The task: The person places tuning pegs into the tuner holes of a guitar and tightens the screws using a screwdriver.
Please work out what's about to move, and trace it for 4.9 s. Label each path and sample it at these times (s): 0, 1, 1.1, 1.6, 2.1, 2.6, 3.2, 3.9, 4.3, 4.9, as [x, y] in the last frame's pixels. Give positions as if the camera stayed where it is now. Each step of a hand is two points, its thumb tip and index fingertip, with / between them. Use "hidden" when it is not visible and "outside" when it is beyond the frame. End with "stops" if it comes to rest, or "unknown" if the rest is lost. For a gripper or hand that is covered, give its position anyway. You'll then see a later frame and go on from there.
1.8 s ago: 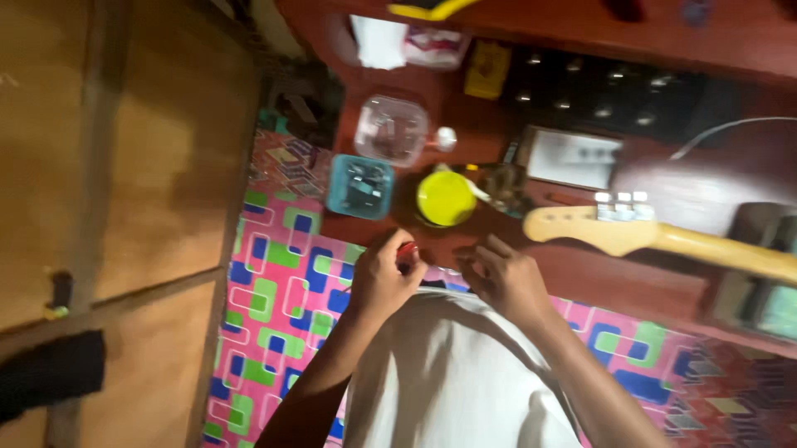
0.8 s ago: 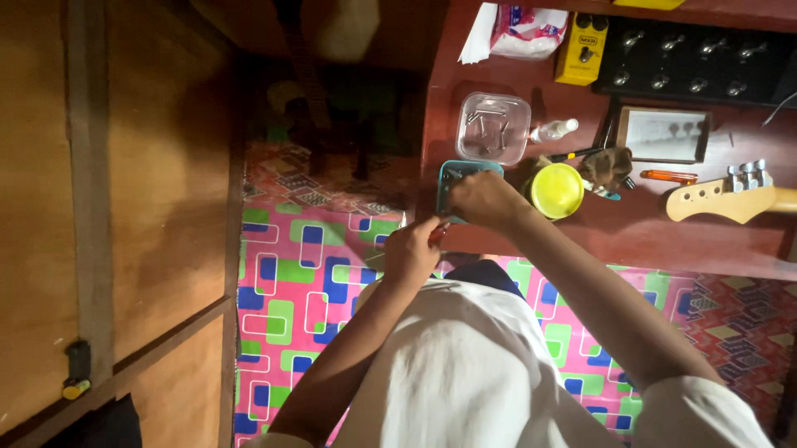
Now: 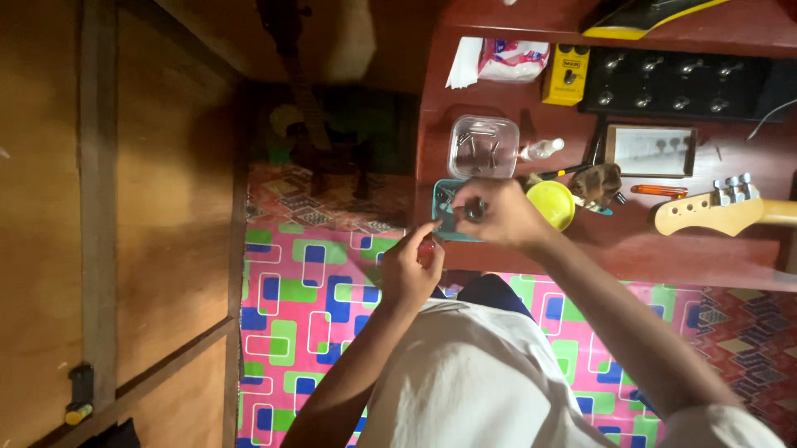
red-handled screwdriver: [426, 249] [792, 254] outside [756, 217] [753, 210] [752, 214] stops
black electric guitar with maple neck: [778, 213] [778, 213] [778, 213] outside outside outside outside outside stops
left hand: [435, 244]/[442, 223] outside outside [775, 212]/[778, 205] [758, 207]/[775, 197] [751, 209]/[776, 194] [741, 212]/[763, 198] [746, 211]/[767, 198] stops
right hand: [456, 221]/[456, 206] outside outside [791, 214]/outside [759, 216]/[772, 207] [755, 216]/[765, 209] [767, 213]/[777, 210] [751, 215]/[764, 210] [740, 216]/[754, 207] [741, 210]/[759, 206]

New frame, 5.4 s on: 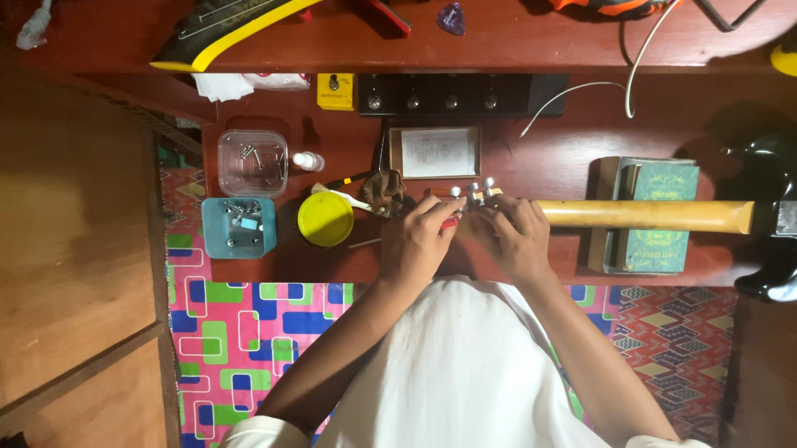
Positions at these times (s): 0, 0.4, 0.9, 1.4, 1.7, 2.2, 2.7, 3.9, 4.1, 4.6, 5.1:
red-handled screwdriver: [448, 224] [448, 225] [448, 225] [447, 225] [449, 225] [448, 226] hidden [558, 213] [555, 212] stops
black electric guitar with maple neck: [663, 215] [662, 215] [662, 217] [660, 217] [661, 218] [666, 222] [685, 248] [674, 218] [673, 217] stops
left hand: [456, 221]/[465, 205] [457, 220]/[464, 206] [453, 221]/[464, 208] [454, 219]/[466, 206] [453, 222]/[466, 207] [456, 222]/[466, 208] [494, 260]/[513, 233] [464, 221]/[468, 182] [470, 219]/[469, 182] stops
right hand: [478, 215]/[478, 209] [475, 217]/[477, 213] [479, 214]/[480, 207] [475, 216]/[476, 210] [474, 218]/[478, 214] [481, 218]/[481, 218] [465, 305]/[474, 286] [569, 211]/[556, 202] [563, 208]/[550, 201] stops

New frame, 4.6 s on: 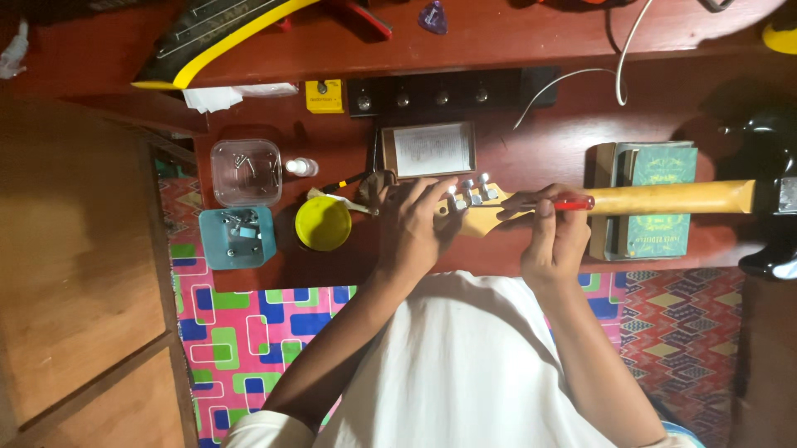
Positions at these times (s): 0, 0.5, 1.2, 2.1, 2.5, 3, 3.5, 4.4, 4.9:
red-handled screwdriver: [543, 205] [542, 207] [516, 229] [515, 225] [527, 217] [517, 207] stops
left hand: [463, 214]/[457, 179] [461, 215]/[457, 180] [468, 213]/[458, 182] [532, 248]/[537, 203] [536, 225]/[544, 208] [520, 220]/[533, 199] [536, 233]/[545, 207] [537, 226]/[544, 203] [530, 220]/[541, 184]
right hand: [549, 200]/[535, 195] [549, 204]/[538, 196] [498, 226]/[515, 222] [490, 212]/[496, 216] [507, 226]/[505, 216] [510, 215]/[520, 201] [499, 218]/[523, 197] [499, 212]/[522, 202] [497, 214]/[507, 195]

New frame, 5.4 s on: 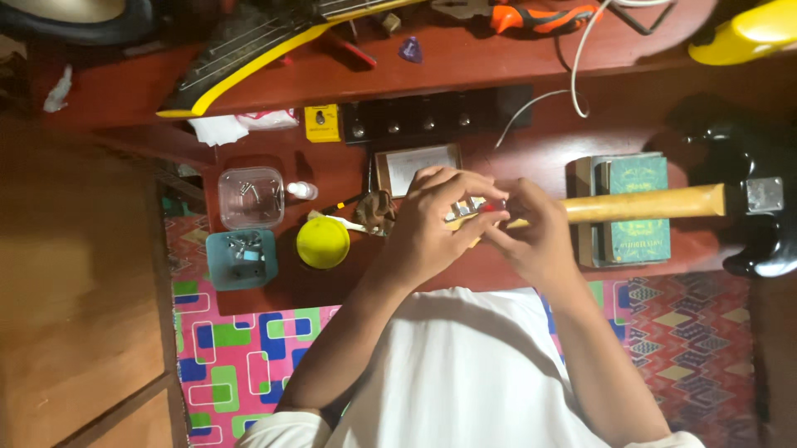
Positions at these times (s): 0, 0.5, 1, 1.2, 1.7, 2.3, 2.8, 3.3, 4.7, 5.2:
red-handled screwdriver: [493, 205] [492, 206] [507, 207] [508, 211] [493, 209] [492, 216] [505, 216] [517, 228] [219, 277] [140, 273]
left hand: [504, 217]/[503, 193] [507, 218]/[506, 192] [508, 216]/[513, 191] [513, 224]/[508, 203] [506, 220]/[507, 194] [495, 231]/[503, 209] [513, 222]/[512, 205] [523, 240]/[527, 228] [225, 290]/[231, 280] [136, 280]/[151, 268]
right hand: [474, 222]/[494, 202] [473, 211]/[505, 215] [491, 208]/[514, 216] [494, 208]/[511, 215] [500, 218]/[510, 208] [493, 224]/[496, 211] [512, 218]/[519, 219] [554, 225]/[561, 232] [203, 265]/[211, 247] [242, 266]/[245, 273]

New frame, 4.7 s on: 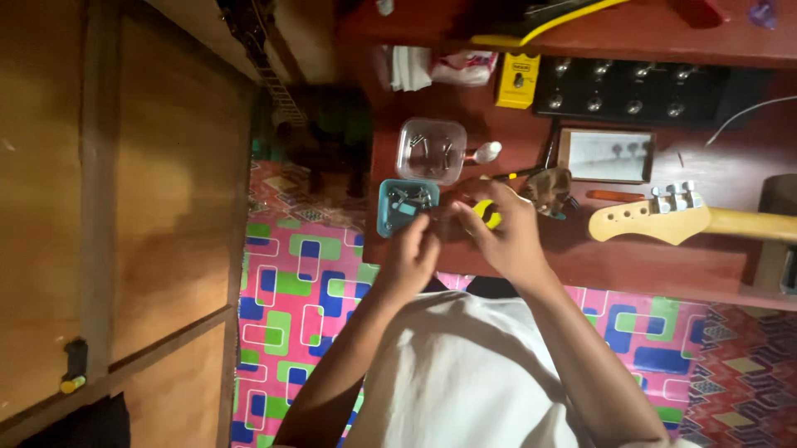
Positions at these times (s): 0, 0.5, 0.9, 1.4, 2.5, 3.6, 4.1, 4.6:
red-handled screwdriver: [431, 221] [347, 201] [360, 208] [363, 212] [482, 244] [667, 175] [676, 183] [645, 214]
black electric guitar with maple neck: [766, 225] [766, 225] [766, 225] [766, 225] [766, 225] [787, 230] [794, 235] outside
chrome tuning peg: hidden hidden hidden hidden [525, 242] [654, 209] stops
left hand: [439, 235]/[440, 226] [348, 207]/[353, 199] [363, 221]/[359, 210] [364, 224]/[365, 212] [540, 260]/[527, 264] [684, 199]/[678, 188] [685, 201]/[675, 191] [649, 223]/[641, 227]
right hand: [452, 205]/[462, 189] [414, 217]/[417, 224] [430, 209]/[427, 212] [428, 203]/[424, 204] [539, 244]/[542, 233] [682, 226]/[709, 226] [681, 232]/[684, 212] [700, 241]/[707, 239]

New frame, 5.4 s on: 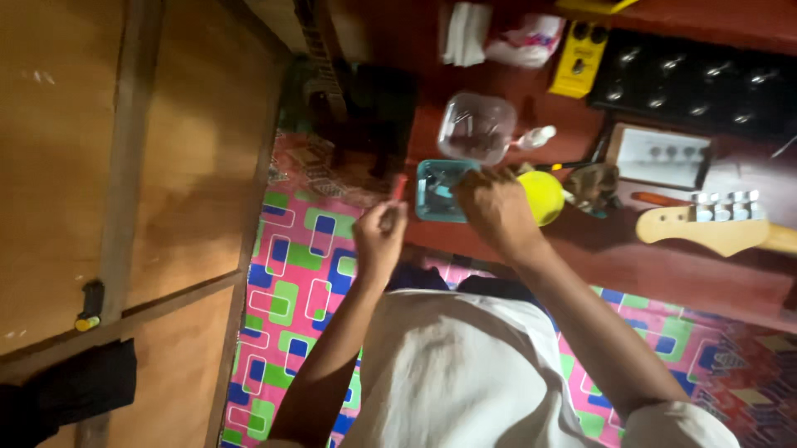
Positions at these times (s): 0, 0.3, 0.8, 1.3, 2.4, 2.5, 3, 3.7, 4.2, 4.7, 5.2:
red-handled screwdriver: [395, 199] [406, 195] [398, 194] [400, 191] [725, 234] [726, 225] [735, 226] [730, 225] [750, 224] outside outside
black electric guitar with maple neck: [782, 239] [782, 239] [782, 239] [782, 239] [782, 239] outside outside outside outside outside outside
left hand: [404, 206]/[403, 203] [408, 207]/[412, 203] [411, 203]/[408, 208] [406, 207]/[403, 206] [753, 255]/[727, 260] [745, 240]/[719, 250] [734, 237]/[723, 246] [731, 237]/[714, 243] [735, 239]/[729, 251] [789, 266]/outside [765, 237]/[781, 208]
right hand: [465, 190]/[466, 200] [443, 192]/[447, 199] [446, 202]/[455, 210] [435, 203]/[433, 191] [755, 259]/[772, 260] [750, 247]/[763, 248] [735, 238]/[743, 226] [733, 240]/[738, 232] [743, 234]/[744, 229] outside outside

